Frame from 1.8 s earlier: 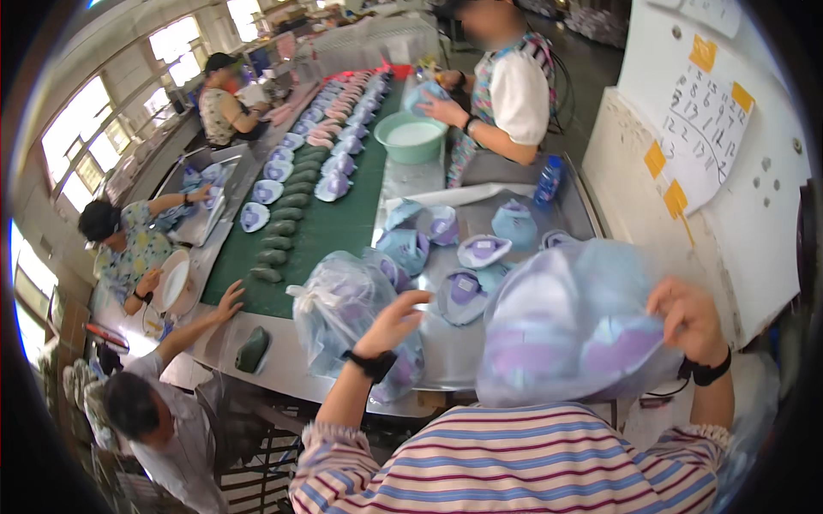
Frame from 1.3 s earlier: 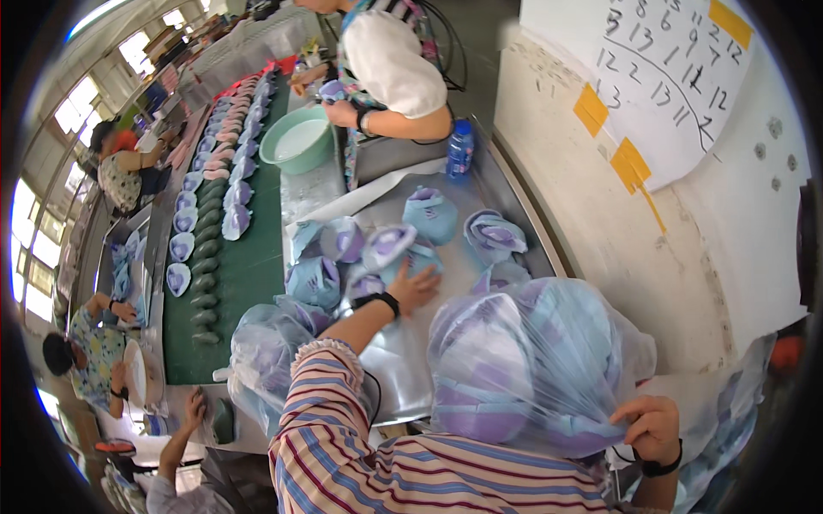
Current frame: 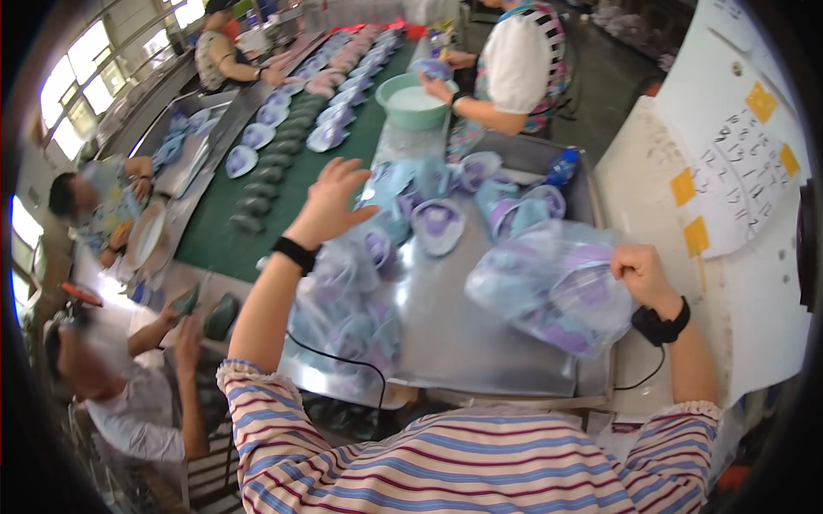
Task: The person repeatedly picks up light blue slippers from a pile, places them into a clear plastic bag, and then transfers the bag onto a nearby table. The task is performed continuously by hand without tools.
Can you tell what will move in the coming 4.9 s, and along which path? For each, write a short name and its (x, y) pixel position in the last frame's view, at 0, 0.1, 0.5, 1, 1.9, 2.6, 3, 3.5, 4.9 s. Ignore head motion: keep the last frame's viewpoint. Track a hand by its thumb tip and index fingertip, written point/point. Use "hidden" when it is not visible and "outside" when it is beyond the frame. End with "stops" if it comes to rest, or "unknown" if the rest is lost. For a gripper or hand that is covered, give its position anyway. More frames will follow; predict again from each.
clear plastic bag of blue shoe uppers: (556, 285) (546, 288) (515, 326) stops
clear plastic bag of shoe uppers with white ties: (341, 308) (341, 308) (341, 309) (370, 314) (380, 320) (359, 322) (352, 324) (351, 310) (380, 320)
left hand: (374, 217)/(370, 177) (314, 256)/(301, 212) (305, 287)/(295, 276) (343, 301)/(341, 293) (341, 328)/(332, 314) (270, 355)/(263, 335) (321, 339)/(296, 308) (294, 307)/(281, 309) (344, 430)/(342, 424)
right hand: (627, 270)/(619, 273) (612, 302)/(603, 305) (544, 290)/(510, 270) unknown

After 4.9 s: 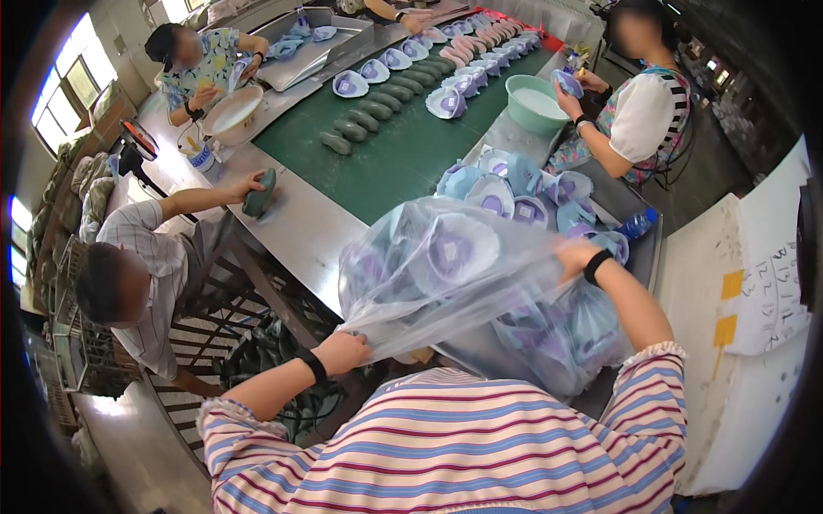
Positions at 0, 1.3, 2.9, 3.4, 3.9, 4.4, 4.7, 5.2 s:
clear plastic bag of shoe uppers with white ties: (437, 276) (420, 261) (435, 276) (422, 263) (442, 269) (428, 258) stops
bunch of light blue shoe uppers: (457, 251) (457, 251) (457, 251) (464, 253) (418, 224) (457, 228) (389, 218) (432, 153)
light blue shoe upper: hidden hidden hidden hidden hidden hidden (495, 225) (543, 226)
left hand: (356, 362)/(357, 355) (344, 261)/(350, 260) (355, 297)/(368, 301) (437, 286)/(457, 271) (397, 237)/(403, 228) (421, 259)/(423, 238) (382, 258)/(391, 225) (431, 173)/(431, 166)
right hand: (565, 289)/(551, 255) (490, 232)/(479, 230) (531, 278)/(525, 270) (483, 222)/(484, 220) (498, 225)/(502, 216) (479, 223)/(477, 210) (510, 230)/(497, 225) (557, 242)/(547, 233)

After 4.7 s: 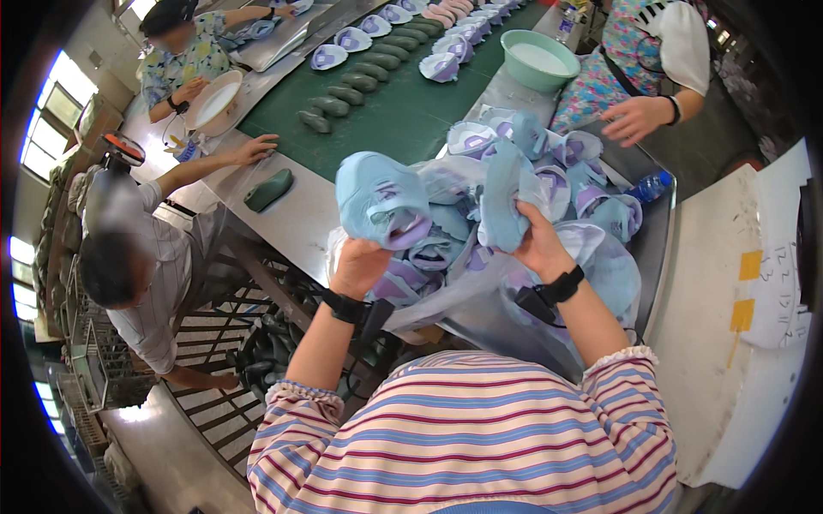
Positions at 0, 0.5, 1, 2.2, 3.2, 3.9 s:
bunch of light blue shoe uppers: (382, 199) (425, 121) (493, 187) (469, 223) (480, 155) (480, 155)
light blue shoe upper: (502, 195) (554, 195) (525, 214) hidden hidden hidden
stack of blue and purple shoe uppers: hidden hidden hidden (333, 253) (327, 256) (381, 252)
left hand: (378, 244)/(386, 205) (426, 143)/(426, 135) (467, 213)/(469, 179) (311, 274)/(300, 242) (318, 283)/(318, 253) (406, 290)/(391, 260)
right hand: (518, 201)/(503, 194) (570, 213)/(558, 202) (519, 230)/(536, 196) (529, 225)/(499, 208) (550, 191)/(563, 174) (402, 276)/(405, 258)

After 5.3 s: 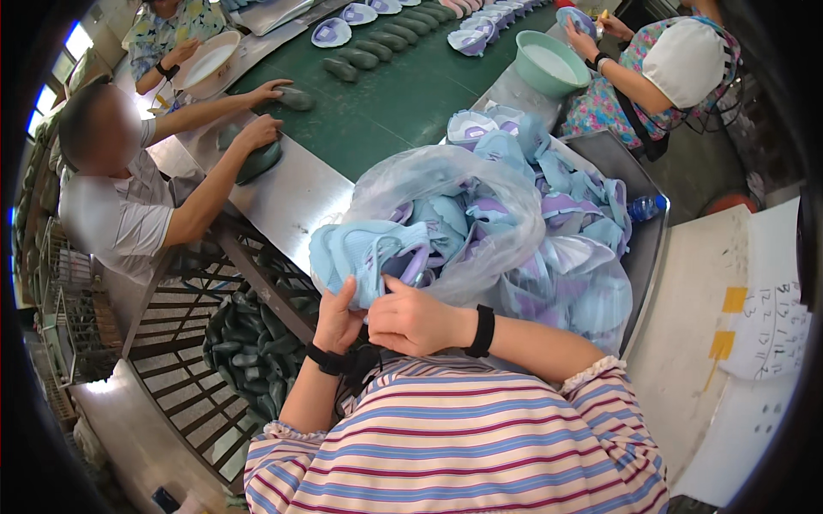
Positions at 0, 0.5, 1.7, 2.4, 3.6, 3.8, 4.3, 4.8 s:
clear plastic bag of shoe uppers with white ties: (447, 225) (447, 225) (447, 225) (431, 228) (431, 247) stops
stack of blue and purple shoe uppers: (366, 254) (309, 242) (332, 211) (319, 132) (269, 67) stops
stack of blue and purple shoe uppers: hidden hidden hidden hidden hidden hidden (426, 217) (417, 185)
left hand: (349, 277)/(351, 261) (292, 267)/(276, 243) (336, 233)/(336, 230) (310, 130)/(290, 133) (429, 187)/(432, 201) (379, 140)/(382, 145) (408, 229)/(420, 192) (387, 201)/(387, 194)
right hand: (375, 341)/(380, 337) (441, 259)/(428, 229) (463, 252)/(445, 213) (453, 319)/(442, 293) (487, 202)/(468, 157) (485, 220)/(466, 196) (496, 171)/(495, 163) (459, 178)/(465, 152)

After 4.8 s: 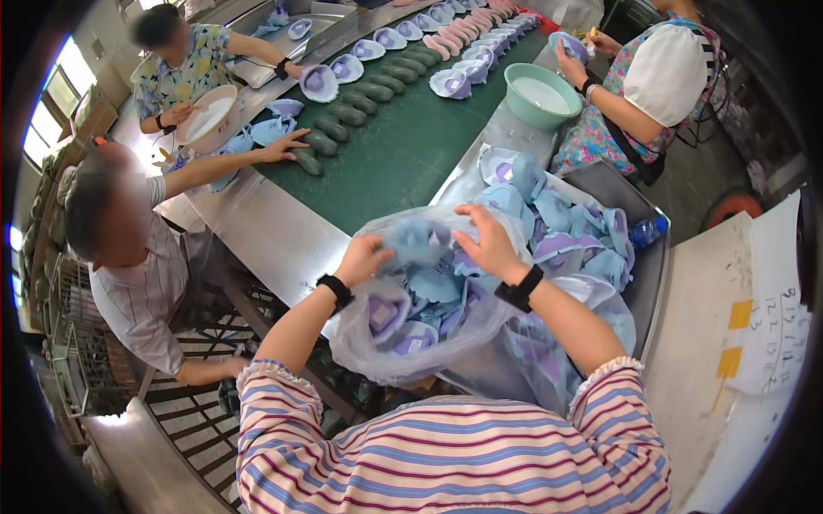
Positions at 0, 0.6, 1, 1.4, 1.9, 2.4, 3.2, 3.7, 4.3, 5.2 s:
stack of blue and purple shoe uppers: (418, 240) (470, 302) (498, 300) (422, 276) (491, 318) (339, 300) (382, 337) (330, 281) (345, 283) (349, 294)
light blue shoe upper: hidden hidden hidden (515, 372) (480, 294) (539, 247) (539, 247) (539, 247) (539, 247) hidden
left hand: (390, 258)/(389, 250) (395, 247)/(414, 243) (410, 257)/(420, 247) (370, 222)/(384, 224) (437, 254)/(447, 243) (322, 297)/(333, 287) (388, 296)/(384, 296) (319, 287)/(289, 264) (358, 276)/(352, 280) (386, 273)/(381, 262)
right hand: (455, 235)/(460, 209) (461, 288)/(458, 255) (469, 301)/(472, 284) (528, 337)/(521, 328) (500, 258)/(484, 251) (554, 219)/(552, 200) (379, 267)/(390, 247) (433, 275)/(430, 262) (416, 257)/(407, 243) (462, 306)/(428, 301)

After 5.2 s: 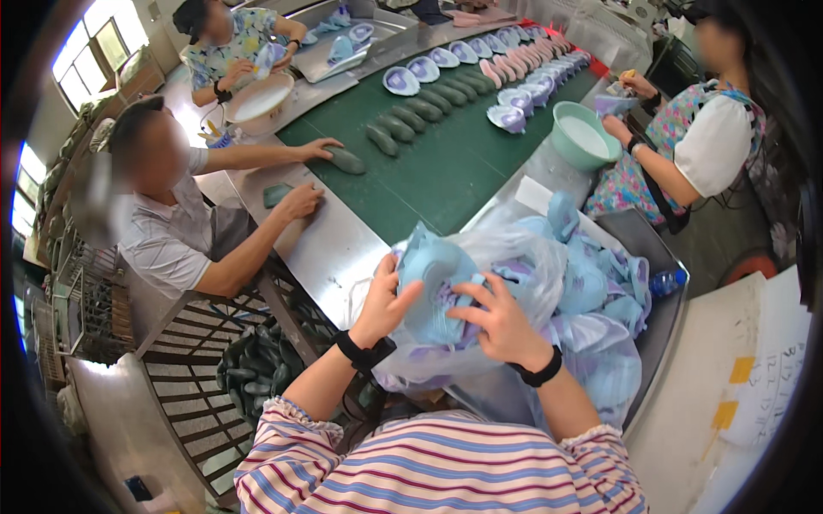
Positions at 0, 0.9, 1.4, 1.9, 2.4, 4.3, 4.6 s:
clear plastic bag of shoe uppers with white ties: (469, 302) (456, 311) (457, 307) (449, 304) (439, 304) (460, 303) (460, 303)
stack of blue and purple shoe uppers: (435, 285) (326, 97) (340, 103) (340, 103) (340, 103) (340, 103) hidden
bundle of blue and purple shoe uppers: hidden hidden hidden (498, 270) (474, 288) (495, 359) (503, 369)
left hand: (420, 283)/(416, 272) (315, 110)/(310, 103) (459, 310)/(469, 302) (506, 278)/(504, 238) (462, 297)/(474, 256) (463, 332)/(464, 297) (457, 327)/(477, 317)
right hand: (486, 326)/(455, 315) (466, 377)/(462, 357) (478, 363)/(472, 346) (516, 290)/(550, 250) (501, 295)/(491, 277) (506, 326)/(494, 322) (513, 335)/(504, 329)

